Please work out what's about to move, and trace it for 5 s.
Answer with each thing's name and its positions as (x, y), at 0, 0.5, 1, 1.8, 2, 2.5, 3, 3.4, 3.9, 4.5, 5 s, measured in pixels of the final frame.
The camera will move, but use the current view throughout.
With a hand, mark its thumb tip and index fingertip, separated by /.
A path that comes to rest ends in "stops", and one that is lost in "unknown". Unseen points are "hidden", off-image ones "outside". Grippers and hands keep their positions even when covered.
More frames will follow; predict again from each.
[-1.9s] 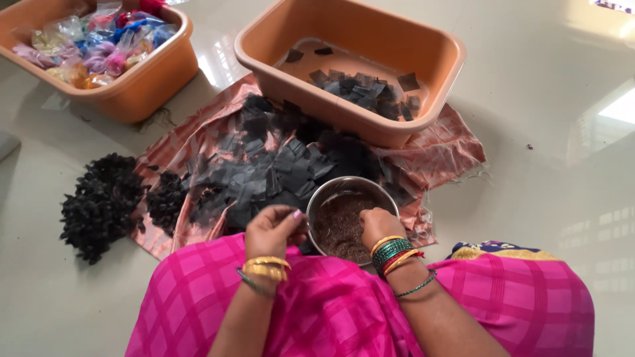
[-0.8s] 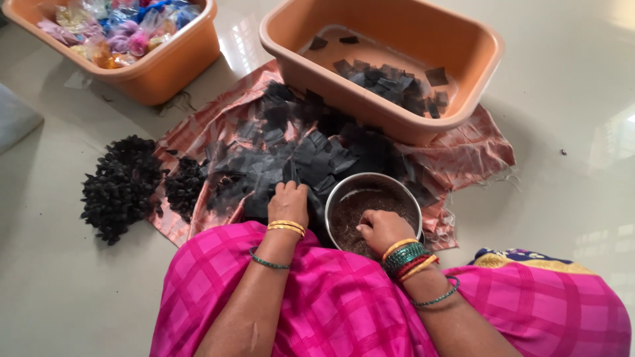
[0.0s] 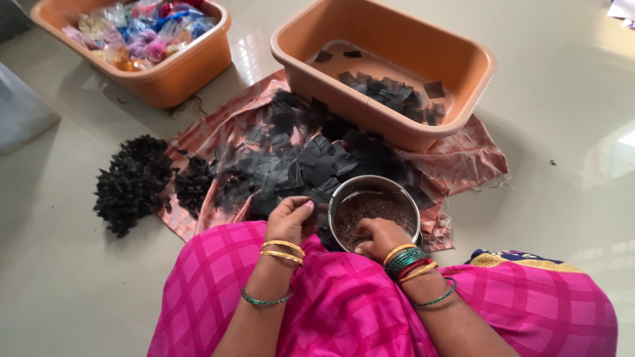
small black fabric square: (316, 212) (333, 218) (353, 234) (352, 233) (350, 233) (354, 232) (356, 233) (352, 224) (349, 214) (347, 219) (348, 225)
left hand: (309, 202)/(309, 199) (324, 212)/(327, 209) (346, 230)/(350, 221) (344, 231)/(348, 221) (343, 232)/(348, 220) (344, 232)/(350, 221) (350, 235)/(352, 227) (340, 222)/(341, 216) (336, 213)/(338, 208) (339, 221)/(342, 215) (343, 224)/(344, 219)
right hand: (358, 246)/(361, 234) (361, 241)/(357, 239) (362, 224)/(351, 217) (356, 227)/(348, 222) (358, 229)/(348, 222) (377, 224)/(369, 212) (358, 226)/(358, 222) (363, 219)/(360, 212) (355, 224)/(350, 210) (361, 224)/(351, 218) (362, 232)/(356, 225)

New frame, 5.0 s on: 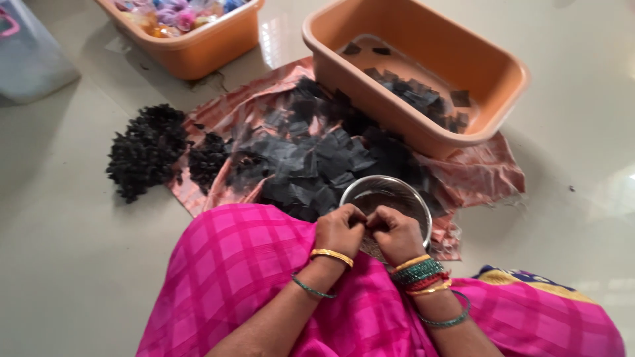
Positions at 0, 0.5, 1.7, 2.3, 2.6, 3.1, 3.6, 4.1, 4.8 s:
small black fabric square: (365, 222) (358, 222) (370, 213) (359, 214) (362, 211) (369, 221) (370, 221) (372, 218) (375, 213)
left hand: (360, 220)/(362, 215) (352, 215)/(346, 201) (370, 217)/(372, 201) (356, 212)/(362, 208) (356, 215)/(360, 212) (368, 225)/(370, 226) (366, 221)/(371, 226) (377, 225)/(381, 223) (373, 209)/(372, 222)
right hand: (378, 231)/(373, 222) (377, 229)/(365, 220) (376, 214)/(375, 208) (365, 218)/(364, 210) (366, 219)/(364, 203) (375, 221)/(375, 220) (379, 218)/(382, 218) (385, 209)/(387, 233) (382, 211)/(379, 215)

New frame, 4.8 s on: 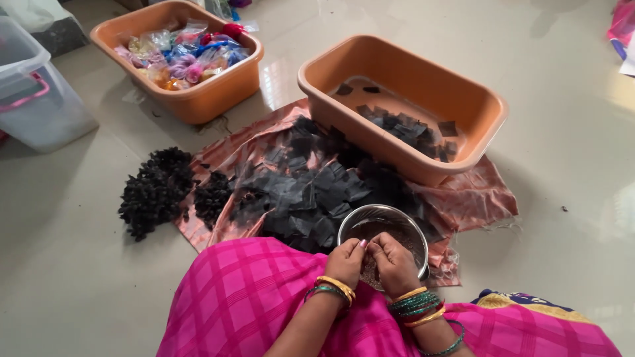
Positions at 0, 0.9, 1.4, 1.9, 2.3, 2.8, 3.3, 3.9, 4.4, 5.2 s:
small black fabric square: hidden hidden hidden hidden hidden hidden (337, 173) (355, 244) (350, 254) (353, 250)
left hand: (364, 242)/(365, 255) (360, 246)/(362, 259) (359, 245)/(363, 256) (314, 222)/(311, 225) (197, 192)/(191, 201) (341, 194)/(341, 187) (343, 190)/(339, 189) (341, 245)/(336, 238) (346, 244)/(340, 244) (342, 250)/(343, 246)
right hand: (371, 244)/(369, 248) (368, 247)/(362, 243) (364, 244)/(362, 250) (363, 238)/(354, 256) (348, 249)/(352, 255) (339, 258)/(346, 256) (343, 263)/(348, 258) (366, 249)/(365, 241) (390, 260)/(388, 255) (373, 260)/(371, 255)

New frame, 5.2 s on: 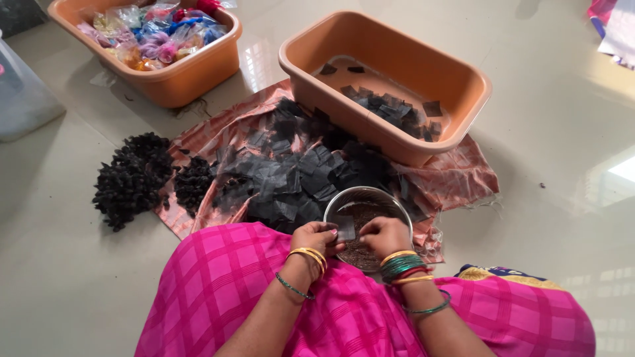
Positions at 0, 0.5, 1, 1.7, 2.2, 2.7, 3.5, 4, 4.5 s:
small black fabric square: (344, 229) (348, 238) (349, 232) (351, 241) (353, 242) (353, 239) (350, 235) (347, 227) (347, 218)
left hand: (334, 229)/(334, 225) (342, 235)/(345, 232) (339, 232)/(342, 228) (340, 233)/(343, 230) (343, 236)/(344, 231) (339, 234)/(342, 228) (352, 244)/(343, 228) (342, 233)/(343, 225) (343, 222)/(344, 215)
right hand: (364, 238)/(362, 233) (356, 236)/(348, 229) (361, 262)/(360, 254) (367, 232)/(358, 223) (361, 232)/(361, 229) (363, 241)/(353, 229) (362, 237)/(355, 229) (357, 231)/(352, 220) (357, 220)/(348, 209)

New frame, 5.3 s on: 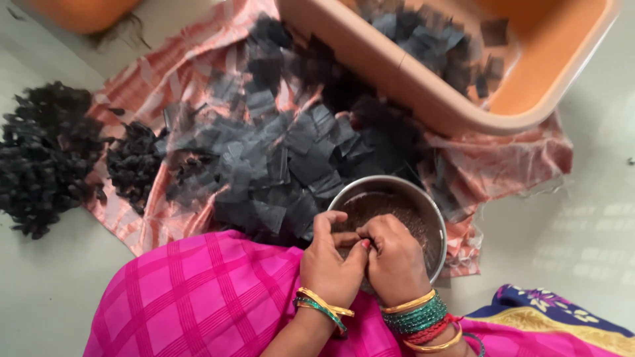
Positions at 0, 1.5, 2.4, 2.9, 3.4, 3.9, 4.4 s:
small black fabric square: (368, 243) (371, 266) (377, 252) (381, 245) (375, 238) (378, 246) (379, 256)
left hand: (362, 240)/(338, 215) (361, 252)/(361, 250) (322, 224)/(378, 233) (355, 230)/(368, 222) (369, 245)/(375, 237) (372, 238)/(380, 238) (373, 253)/(370, 245)
right hand: (371, 243)/(363, 232) (377, 291)/(371, 276) (363, 291)/(352, 282) (386, 250)/(390, 241) (388, 243)/(392, 234) (388, 259)/(399, 236) (393, 274)/(380, 259)

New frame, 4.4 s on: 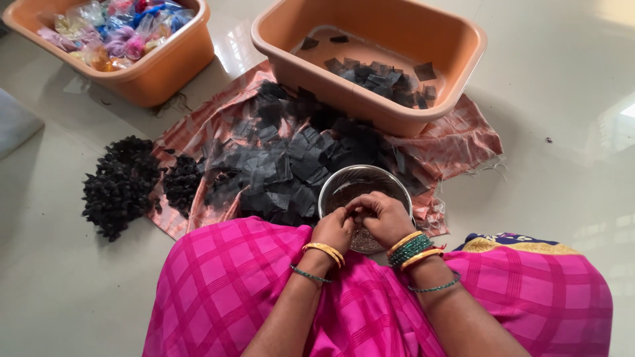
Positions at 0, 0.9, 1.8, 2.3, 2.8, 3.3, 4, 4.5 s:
small black fabric square: (353, 214) hidden (354, 210) (357, 209) (369, 214) hidden hidden hidden
left hand: (352, 217)/(350, 214) (358, 217)/(358, 215) (353, 208)/(357, 214) (355, 208)/(360, 213) (372, 213)/(369, 208) (265, 181)/(265, 182) (283, 133)/(289, 133) (321, 149)/(333, 146)
right hand: (361, 219)/(351, 208) (367, 199)/(362, 215) (358, 212)/(356, 209) (364, 202)/(360, 218) (373, 206)/(362, 219) (349, 204)/(356, 237) (326, 217)/(335, 225) (326, 215)/(335, 223)

